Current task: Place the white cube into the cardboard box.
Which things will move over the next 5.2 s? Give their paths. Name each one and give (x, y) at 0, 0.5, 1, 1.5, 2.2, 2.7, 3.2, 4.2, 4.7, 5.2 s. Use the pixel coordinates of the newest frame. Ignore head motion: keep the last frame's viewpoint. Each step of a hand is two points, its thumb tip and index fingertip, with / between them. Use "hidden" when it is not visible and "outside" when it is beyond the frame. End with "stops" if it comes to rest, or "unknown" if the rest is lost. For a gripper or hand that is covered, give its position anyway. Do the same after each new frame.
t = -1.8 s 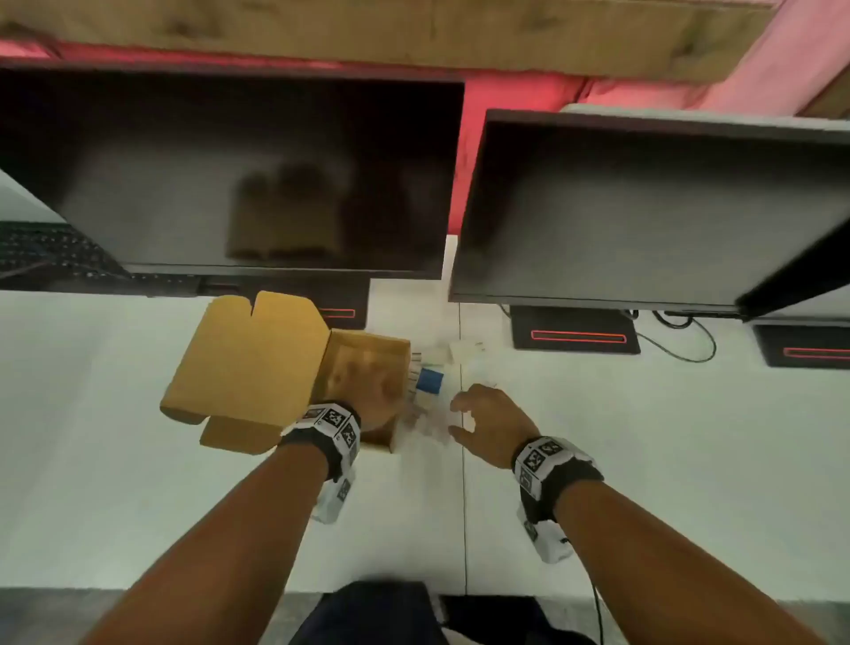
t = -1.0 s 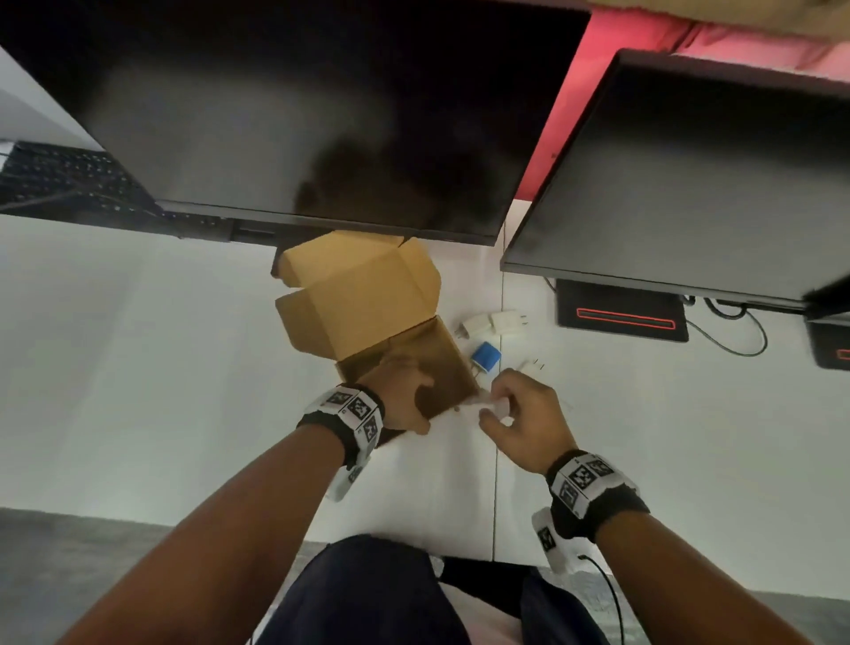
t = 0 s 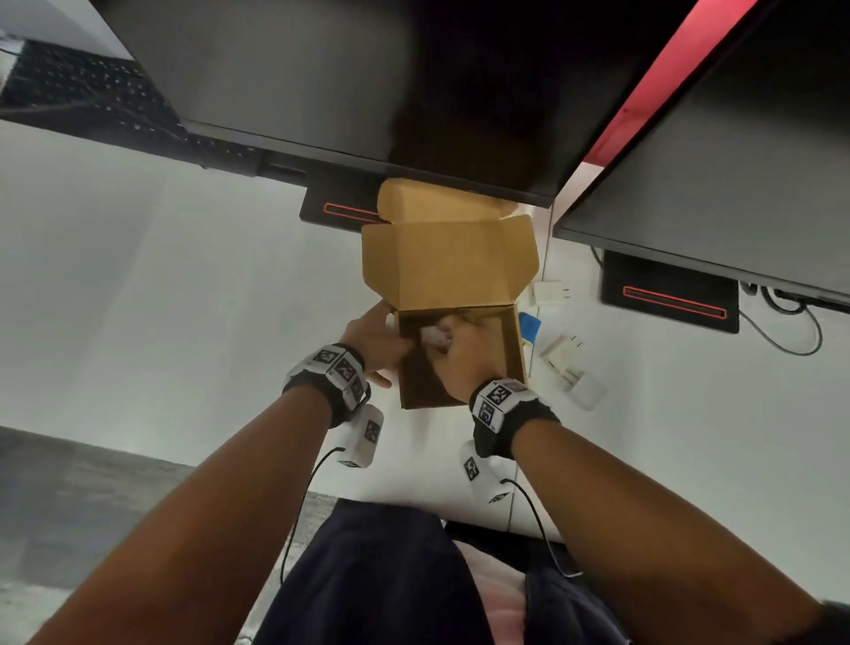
white cube charger: (434, 336) (416, 328) stops
white cube charger: (550, 293) (550, 293) (542, 297) (514, 300) (408, 352) (416, 355) stops
white cube charger: (562, 352) (562, 352) (562, 352) (562, 352) (562, 352) (555, 331) (529, 322) (421, 381) stops
white cube charger: (586, 390) (586, 390) (586, 390) (586, 390) (586, 390) hidden hidden hidden (577, 371) (472, 364)
left hand: (416, 346)/(411, 316) (399, 334)/(396, 319) (406, 342)/(400, 323) (400, 338)/(406, 330) (401, 346)/(407, 332) (398, 353)/(404, 336) (401, 352)/(401, 338) (420, 354)/(397, 300) (413, 355)/(404, 314) (407, 336)/(408, 322)
right hand: (431, 338)/(439, 340) (504, 315)/(492, 311) (547, 322)/(542, 287) (513, 318)/(524, 298) (429, 357)/(420, 342) (542, 338)/(544, 321) (513, 342)/(534, 301) (503, 340)/(501, 339) (559, 380)/(573, 354) (477, 366)/(457, 351)

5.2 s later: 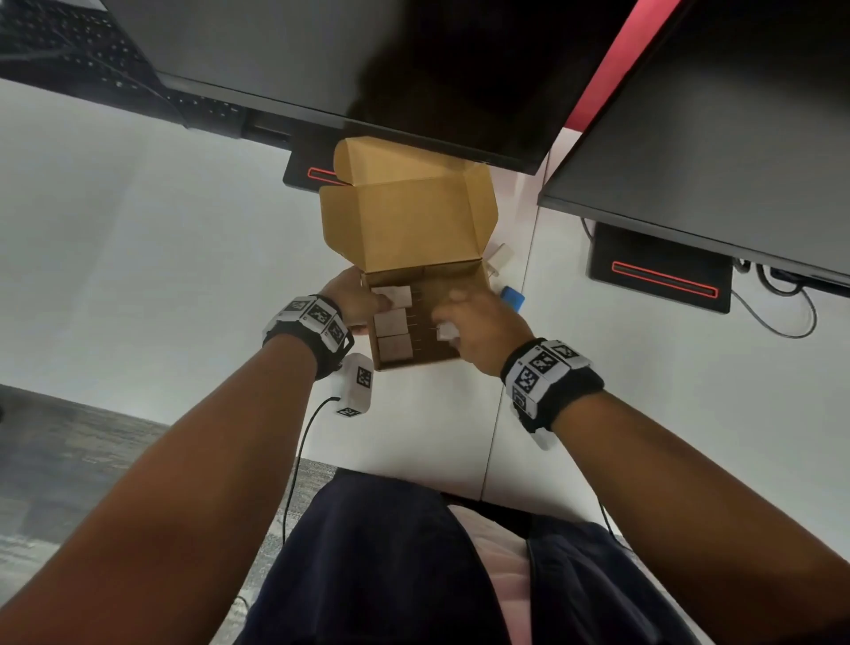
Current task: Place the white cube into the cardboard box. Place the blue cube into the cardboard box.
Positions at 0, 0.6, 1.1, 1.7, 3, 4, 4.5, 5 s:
white cube charger: (448, 331) (475, 345) stops
white cube charger: (499, 258) (499, 258) (500, 263) (459, 304) (475, 325) stops
blue cube charger: (511, 299) (511, 299) (511, 299) hidden (519, 304) (492, 302) (477, 301) (477, 301)
small white cube charger: (515, 356) (515, 356) (515, 356) (515, 356) (515, 356) (515, 356) (515, 356) (537, 335)
left hand: (388, 304)/(390, 290) (384, 297)/(386, 282) (391, 296)/(391, 286) (399, 296)/(395, 292) (398, 302)/(391, 286) (402, 295)/(391, 281) stops
right hand: (456, 335)/(437, 320) (454, 308)/(463, 316) (504, 291)/(490, 281) (460, 316)/(454, 294) (528, 318)/(508, 296) (480, 311)/(479, 320) (526, 320)/(523, 297) (525, 355)/(532, 325)

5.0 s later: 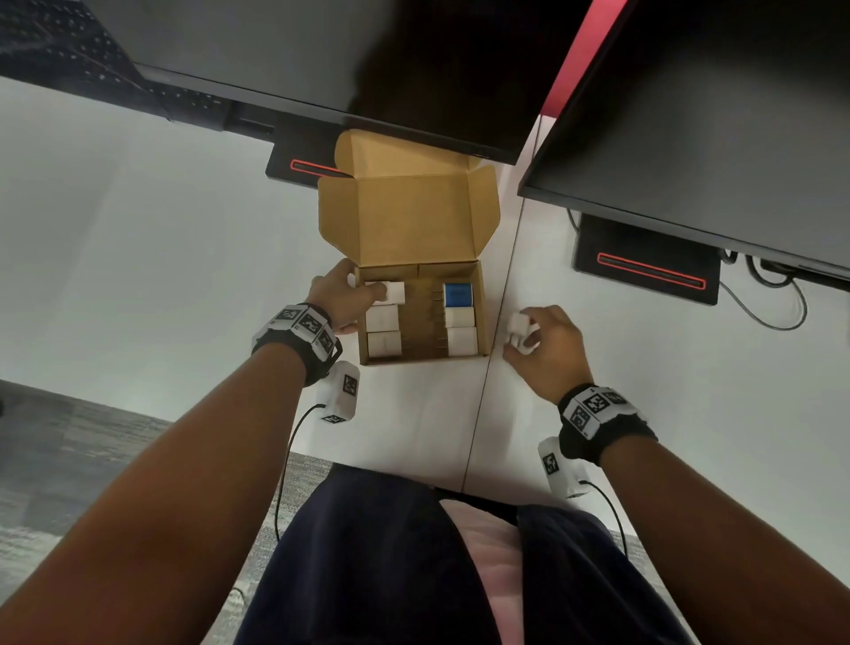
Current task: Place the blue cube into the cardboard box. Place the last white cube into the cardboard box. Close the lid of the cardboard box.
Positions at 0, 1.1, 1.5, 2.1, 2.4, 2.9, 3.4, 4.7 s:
brown cardboard box: (421, 311) (424, 313) (425, 313) (423, 314) (422, 314) (421, 312) (404, 353) (417, 314)
small white cube charger: (519, 327) (422, 338) (424, 339) (424, 348) (423, 348) (422, 349) (422, 349) hidden
left hand: (386, 291)/(377, 275) (388, 288)/(373, 271) (387, 287)/(374, 274) (385, 291)/(375, 274) (387, 291)/(373, 273) (328, 263)/(347, 245) (323, 255)/(338, 266) (378, 278)/(367, 277)
right hand: (507, 347)/(515, 317) (424, 346)/(420, 331) (424, 344)/(424, 335) (420, 342)/(426, 344) (418, 339)/(426, 342) (500, 211)/(504, 211) (492, 214)/(458, 256) (475, 290)/(481, 287)

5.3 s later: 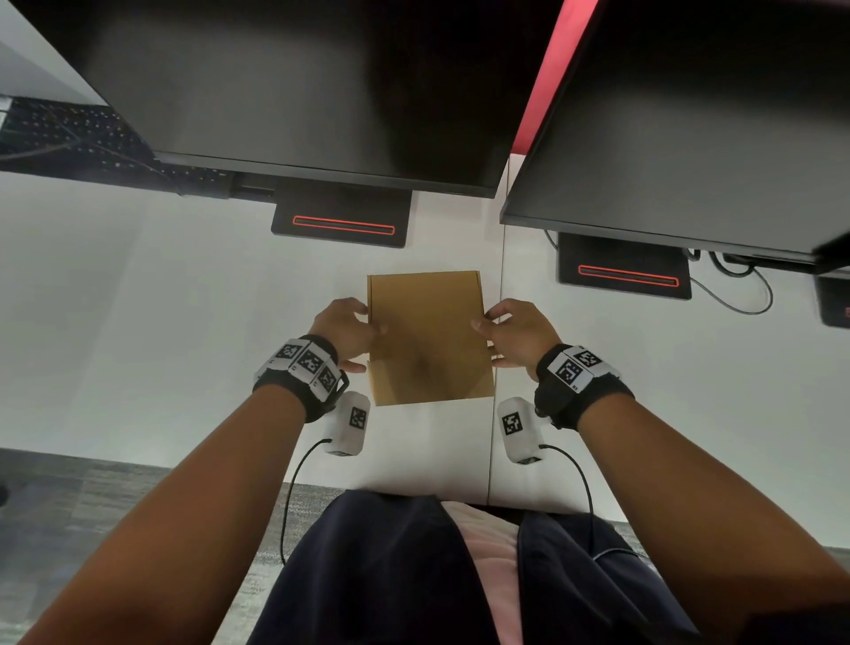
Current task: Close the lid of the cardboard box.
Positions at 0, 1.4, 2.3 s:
brown cardboard box: (429, 338) (437, 334) (443, 319)
left hand: (385, 329)/(368, 311) (395, 324)/(384, 336) (401, 361)/(385, 325)
right hand: (471, 317)/(483, 316) (485, 322)/(495, 348) (488, 360)/(503, 353)

